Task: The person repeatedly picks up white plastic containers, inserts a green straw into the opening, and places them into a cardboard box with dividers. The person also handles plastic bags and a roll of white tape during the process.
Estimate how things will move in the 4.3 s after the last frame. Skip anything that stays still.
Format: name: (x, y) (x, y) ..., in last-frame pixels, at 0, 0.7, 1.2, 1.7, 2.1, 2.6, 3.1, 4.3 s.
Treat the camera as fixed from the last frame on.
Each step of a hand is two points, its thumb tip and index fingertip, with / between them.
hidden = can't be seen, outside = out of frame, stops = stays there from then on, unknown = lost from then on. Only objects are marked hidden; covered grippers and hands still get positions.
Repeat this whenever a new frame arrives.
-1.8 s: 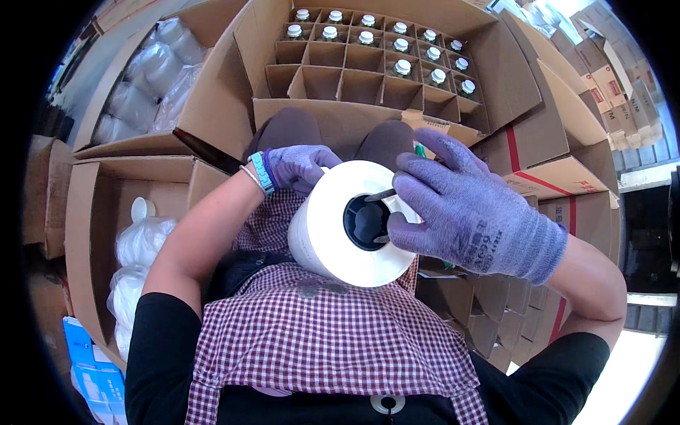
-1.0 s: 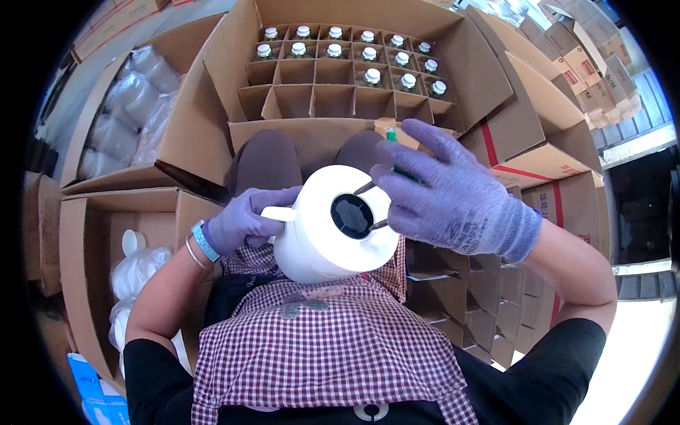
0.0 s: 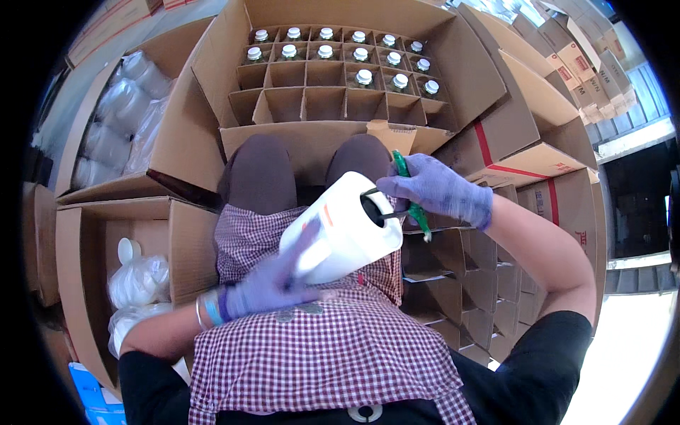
white thermos jug with handle: (340, 231) (328, 234) (327, 203) (352, 186) (335, 192) (355, 224) (362, 229) (314, 190)
green-handled pronged tool: (410, 199) (397, 232) (384, 116) (398, 119) (407, 120) (416, 122) stops
white cup-shaped cap: (129, 251) (129, 251) (129, 251) (129, 251) (132, 246) (84, 225) (298, 206) (300, 258)
left hand: (315, 279)/(314, 215) (281, 254)/(296, 207) (303, 246)/(283, 190) (155, 251)/(138, 231) (145, 245)/(126, 238) (74, 234)/(83, 216) (299, 219)/(273, 181) (155, 264)/(144, 250)
right hand: (378, 188)/(390, 198) (387, 227)/(364, 224) (378, 122)/(384, 126) (415, 115)/(418, 108) (316, 162)/(288, 138) (396, 256)/(376, 171) (384, 277)/(420, 221) (303, 151)/(285, 136)

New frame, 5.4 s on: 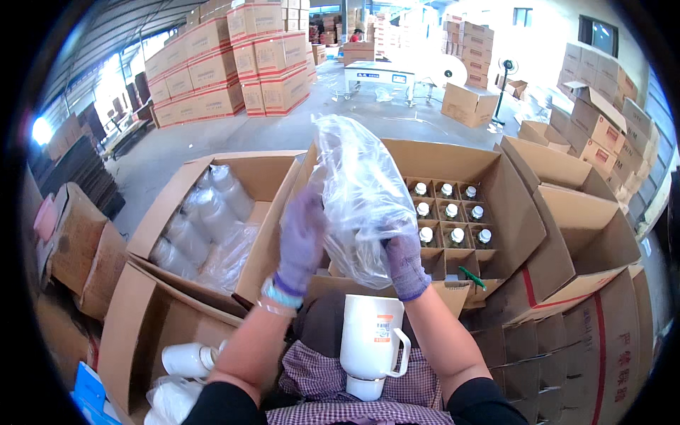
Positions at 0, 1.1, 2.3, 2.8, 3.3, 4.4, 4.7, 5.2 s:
white thermos jug with handle: (372, 338) (387, 353) outside hidden hidden hidden hidden hidden
clear plastic bag: (359, 197) (388, 350) outside hidden hidden hidden hidden hidden
white thermos jug with handle: (189, 360) (189, 360) (189, 360) (189, 360) (189, 360) (259, 309) (303, 294) (344, 318)
round white base with black center: hidden hidden hidden hidden hidden (196, 323) (237, 291) (298, 330)
left hand: (319, 207)/(313, 184) (344, 397)/(340, 386) (401, 318)/(413, 310) (232, 287)/(234, 275) (172, 318)/(162, 318) (217, 375)/(198, 327) (243, 313)/(245, 282) (334, 371)/(294, 293)
right hand: (375, 222)/(372, 207) (399, 411)/(402, 396) unknown

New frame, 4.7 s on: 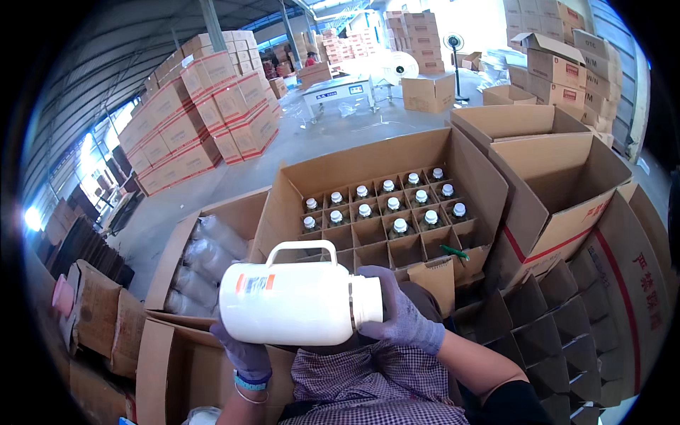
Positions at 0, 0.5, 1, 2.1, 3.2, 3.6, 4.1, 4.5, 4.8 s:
white thermos jug with handle: (295, 304) (336, 318) (343, 320) (337, 328) (377, 306) (425, 253) (460, 265) (457, 257) (439, 272)
round white base with black center: (225, 303) (282, 328) (292, 342) (276, 345) (317, 307) (341, 263) (345, 272) stops
glass liner with white stopper: (336, 218) (336, 218) (336, 218) (336, 218) (336, 218) (336, 218) (336, 218) (337, 205) (306, 264)
left hand: (235, 322)/(235, 299) (315, 358)/(271, 297) (279, 327)/(293, 290) (312, 371)/(272, 311) (344, 344)/(316, 262) (359, 262)/(341, 238) (347, 223)/(334, 207) (338, 207)/(326, 192) (313, 281)/(303, 224)
right hand: (362, 323)/(362, 272) (385, 281)/(377, 278) (384, 284)/(377, 277) (380, 297)/(375, 276) (431, 276)/(420, 266) (472, 283)/(484, 254) (506, 264)/(509, 256) (511, 251)/(508, 245) (500, 247)/(490, 237)

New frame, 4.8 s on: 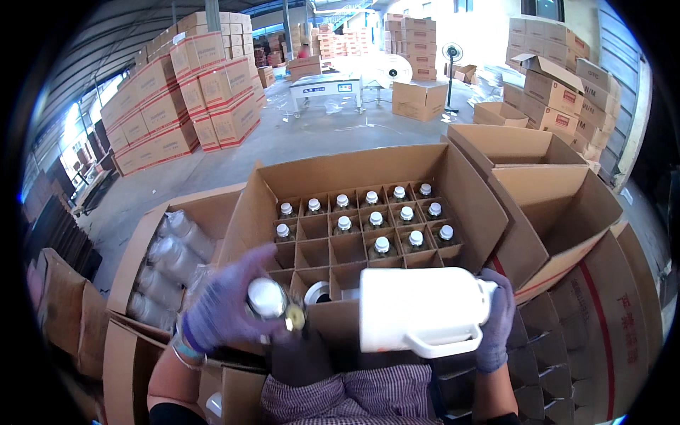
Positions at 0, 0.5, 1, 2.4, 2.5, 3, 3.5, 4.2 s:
white thermos jug with handle: (422, 310) (342, 393) (345, 373) (268, 415) (260, 409) (218, 346) (328, 383) (328, 383)
round white base with black center: (317, 293) (317, 293) (317, 293) (317, 293) (317, 293) (296, 297) (340, 266) (295, 301)
left hand: (283, 322)/(271, 254) outside/(299, 391) (315, 368)/(315, 339) (261, 420)/(251, 391) (248, 420)/(243, 398) (214, 384)/(213, 367) (323, 346)/(314, 307) (327, 346)/(283, 274)
right hand: (493, 289)/(481, 277) (368, 333)/(364, 329) (414, 348)/(409, 326) outside (271, 345)/(255, 328) (308, 294)/(309, 283) (379, 263)/(369, 260) (299, 308)/(310, 276)

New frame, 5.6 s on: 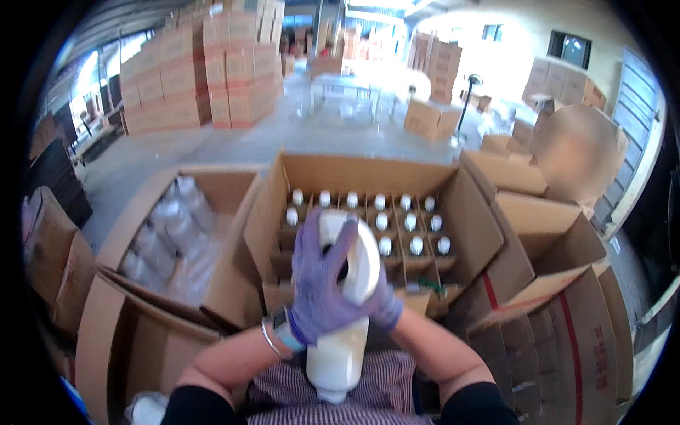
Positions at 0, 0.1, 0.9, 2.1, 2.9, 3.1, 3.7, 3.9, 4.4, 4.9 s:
white thermos jug with handle: (338, 356) (338, 356) (338, 356) (333, 348) (328, 362) (325, 370) (323, 392) (355, 380) (320, 394) (330, 387)
round white base with black center: (346, 258) (352, 264) (355, 279) (329, 318) (328, 326) (326, 355) (325, 361) (375, 350) (327, 370) (336, 367)
left hand: (367, 285)/(347, 221) (371, 303)/(355, 218) (365, 309)/(385, 260) (305, 331)/(318, 330) (316, 309)/(325, 298) (333, 323)/(336, 308) (313, 384)/(320, 355) (351, 393)/(331, 350) (304, 379)/(314, 349) (307, 384)/(314, 353)
right hand: (335, 277)/(337, 234) (344, 278)/(339, 240) (346, 292)/(338, 250) (349, 328)/(337, 327) (338, 354)/(334, 330) (333, 400)/(314, 377) (333, 390)/(305, 358) (340, 355)/(326, 336) (326, 379)/(302, 342) (328, 387)/(304, 353)

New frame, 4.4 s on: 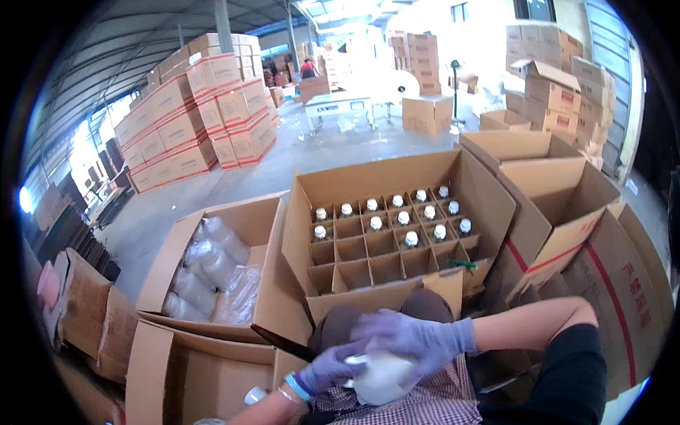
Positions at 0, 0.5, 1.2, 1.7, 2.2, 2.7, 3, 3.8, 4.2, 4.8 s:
green-handled pronged tool: (462, 263) (462, 263) (454, 238) (452, 351) (443, 332) (444, 351) (457, 390) (465, 260) stops
white thermos jug with handle: (381, 375) (391, 365) (388, 347) (410, 379) (415, 370) (404, 374) (407, 384) (387, 334) (386, 324) (381, 342)
round white base with black center: (385, 351) (392, 348) (391, 327) (425, 376) (436, 354) (421, 369) (433, 381) (387, 312) (391, 310) (399, 302)
white cup-shaped cap: (256, 397) (256, 397) (256, 397) (256, 397) (256, 397) (256, 397) (256, 397) (256, 397) (256, 397) (268, 406)
left hand: (365, 367)/(370, 341) (368, 371)/(370, 344) (367, 361)/(365, 338) (384, 367)/(410, 349) (399, 388)/(383, 353) (377, 371)/(396, 348) (388, 383)/(396, 355) (379, 380)/(361, 343) (351, 366)/(350, 348) (269, 392)/(261, 405)
right hand: (385, 360)/(358, 328) (388, 368)/(361, 340) (451, 250)/(455, 247) (456, 366)/(440, 370) (432, 341)/(437, 340) (450, 361)/(443, 366) (448, 381)/(442, 377) (461, 262)/(470, 257) (365, 276)/(369, 271) (400, 343)/(389, 334)

